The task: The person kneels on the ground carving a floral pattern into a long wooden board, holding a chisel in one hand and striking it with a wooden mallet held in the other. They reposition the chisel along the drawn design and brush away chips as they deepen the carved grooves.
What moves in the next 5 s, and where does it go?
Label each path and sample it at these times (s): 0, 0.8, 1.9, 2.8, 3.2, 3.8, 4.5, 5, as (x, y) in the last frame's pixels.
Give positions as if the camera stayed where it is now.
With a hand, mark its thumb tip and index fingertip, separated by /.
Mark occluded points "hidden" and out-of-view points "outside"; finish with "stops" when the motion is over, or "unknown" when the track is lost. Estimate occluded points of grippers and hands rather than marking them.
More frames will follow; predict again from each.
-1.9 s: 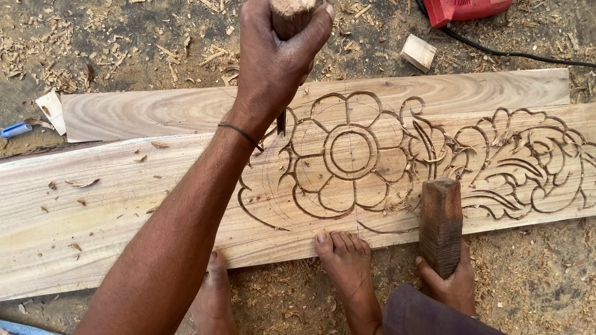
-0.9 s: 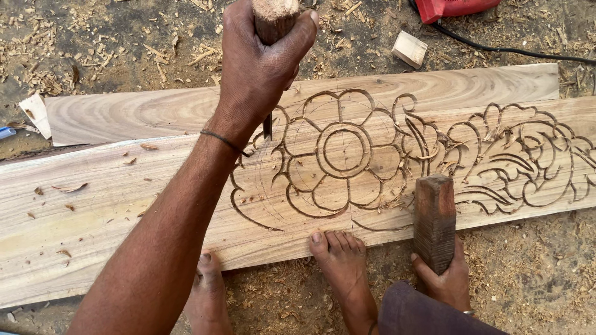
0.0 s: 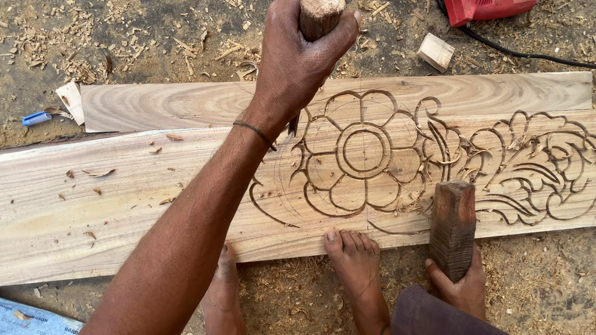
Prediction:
wooden-handled chisel: (319, 22) (327, 21) (384, 16) (388, 21) (386, 20) (383, 25) (374, 21) (362, 17)
dark wooden block mallet: (453, 230) (453, 230) (528, 12) (538, 26) (531, 56) (461, 3) (435, 3) (516, 45)
left hand: (356, 18)/(344, 8) (363, 21)/outside (393, 36)/(384, 15) (395, 44)/(390, 25) (389, 42)/(384, 31) (386, 47)/(381, 41) (377, 41)/(369, 40) (370, 42)/(360, 40)
right hand: (430, 263)/(454, 244) (430, 264)/(458, 243) (434, 87)/outside (436, 70)/outside (414, 79)/outside (428, 61)/outside (434, 46)/outside (436, 33)/outside

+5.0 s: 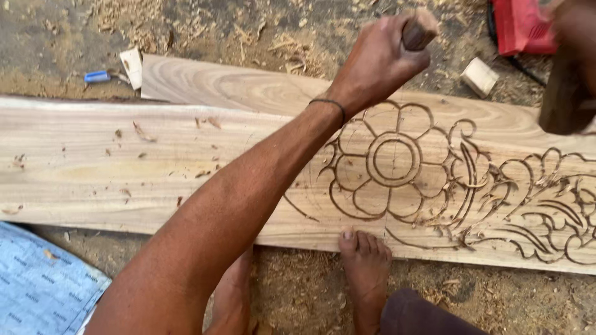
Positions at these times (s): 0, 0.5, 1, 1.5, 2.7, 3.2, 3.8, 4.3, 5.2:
wooden-handled chisel: (417, 33) (409, 33) (391, 32) (380, 30) (367, 41) (362, 49) (341, 42) (326, 52) (318, 60)
dark wooden block mallet: (566, 84) (525, 20) (465, 5) (547, 56) (491, 8) (388, 6) (472, 31) (350, 2) (465, 23)
left hand: (420, 57)/(410, 54) (410, 53)/(404, 49) (402, 48)/(396, 43) (390, 47)/(382, 43) (379, 57)/(370, 59) (377, 58)/(371, 57) (354, 54)/(348, 53) (346, 59)/(339, 53) (337, 61)/(327, 62)
right hand: (487, 59)/(531, 8) (478, 47)/(520, 1) (467, 49)/outside (464, 40)/outside (409, 62)/outside (424, 73)/outside (440, 29)/outside (413, 45)/outside (360, 224)/(362, 211)

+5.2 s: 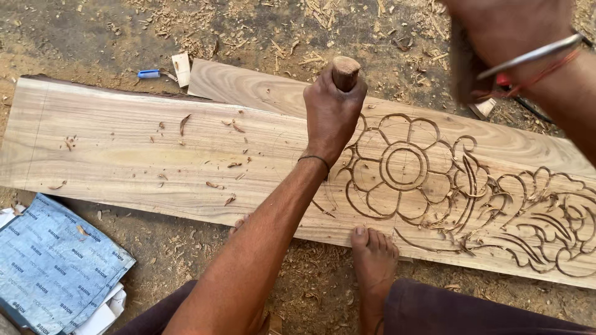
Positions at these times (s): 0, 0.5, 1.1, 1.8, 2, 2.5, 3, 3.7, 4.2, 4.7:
wooden-handled chisel: (345, 76) (341, 84) (337, 81) (340, 88) (341, 86) (339, 94) (332, 94) (317, 105) (316, 114) (309, 113)
dark wooden block mallet: (468, 58) (356, 46) (351, 38) (352, 45) (465, 58) (345, 55) outside (322, 18) (320, 74) (466, 79)
left hand: (361, 78)/(351, 78) (359, 82)/(349, 81) (360, 87)/(352, 90) (358, 93)/(351, 93) (359, 90)/(352, 89) (357, 97)/(350, 100) (349, 95)/(342, 97) (335, 99)/(330, 106) (341, 107)/(332, 122) (335, 111)/(328, 126)
right hand: (364, 235)/(367, 222) (403, 98)/(373, 34) (407, 73)/(373, 1) (412, 72)/(394, 13) (395, 72)/(392, 14) (407, 76)/(381, 17) (405, 49)/outside (395, 65)/(384, 7) (392, 104)/(344, 40) (383, 94)/(333, 47)

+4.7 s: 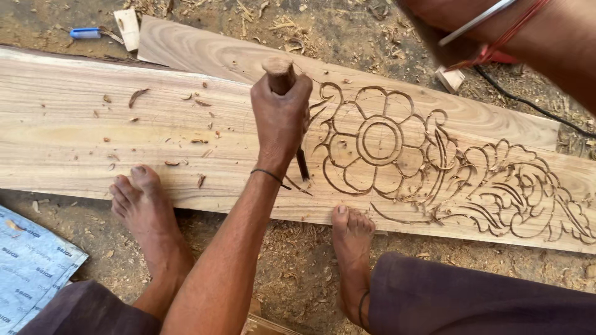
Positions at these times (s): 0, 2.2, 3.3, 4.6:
wooden-handled chisel: (279, 80) (251, 104) (310, 14) (386, 53)
dark wooden block mallet: (442, 39) hidden (408, 97) (424, 137)
left hand: (308, 78)/(299, 95) (272, 94)/(271, 116) (343, 12)/(335, 26) (410, 52)/(397, 41)

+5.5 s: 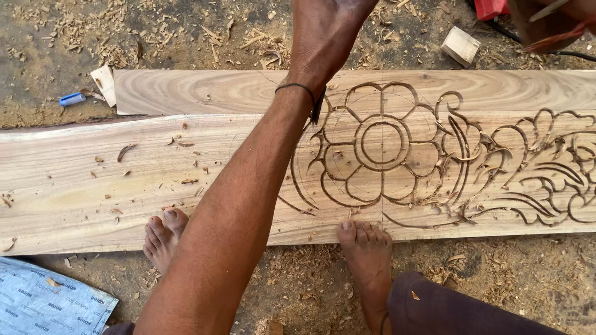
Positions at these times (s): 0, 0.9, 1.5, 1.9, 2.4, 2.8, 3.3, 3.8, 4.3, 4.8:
wooden-handled chisel: (317, 108) (319, 115) (410, 6) (412, 11) (403, 6) (403, 7) (396, 6) (391, 9) (390, 18) (378, 16)
dark wooden block mallet: (535, 23) (519, 14) (500, 2) (513, 3) (523, 56) (515, 3) outside (521, 44) outside outside
left hand: outside (401, 2)/(387, 14) (415, 32)/(400, 21) (416, 41)/(410, 22) (411, 35)/(409, 8) (407, 36)/(400, 19) (400, 35)/(388, 33) (399, 36)/(385, 34) (396, 41)/(382, 43) (388, 41)/(376, 40)
right hand: (349, 234)/(354, 223) (351, 235)/(353, 221) (454, 56)/(476, 27) (474, 25)/(498, 8) (491, 9)/(510, 1) (477, 38)/outside (480, 32)/outside (467, 26)/outside (468, 22)/outside (466, 29)/outside

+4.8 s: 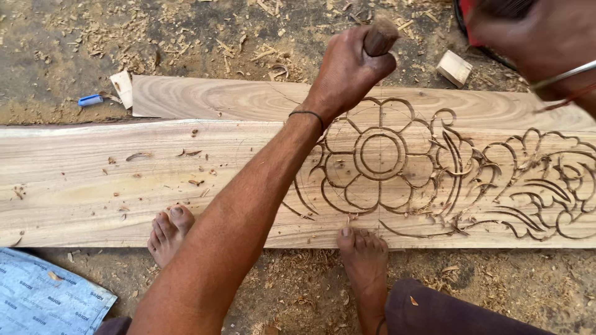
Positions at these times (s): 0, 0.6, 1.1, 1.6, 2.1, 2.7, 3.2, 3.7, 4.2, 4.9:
wooden-handled chisel: (379, 39) (371, 43) (363, 44) (357, 42) (349, 48) (335, 45) (325, 51) (320, 54) (321, 56) (314, 65)
dark wooden block mallet: (503, 14) (419, 21) (440, 8) (492, 51) (383, 14) (485, 31) (357, 7) outside (466, 31) (461, 25)
left hand: (388, 61)/(377, 60) (383, 61)/(369, 61) (376, 64)/(366, 60) (369, 61)/(356, 65) (363, 66)/(353, 70) (351, 60)/(343, 56) (343, 61)/(335, 62) (337, 65)/(328, 71) (339, 68)/(330, 74) (332, 70)/(326, 75)
right hand: (459, 55)/(476, 1) (447, 40)/(469, 11) (437, 55)/outside (430, 42)/(447, 12) (415, 52)/outside (370, 155)/(372, 136) (355, 231)/(358, 232) (357, 231)/(360, 226) (359, 223)/(362, 214) (386, 32)/(386, 1)

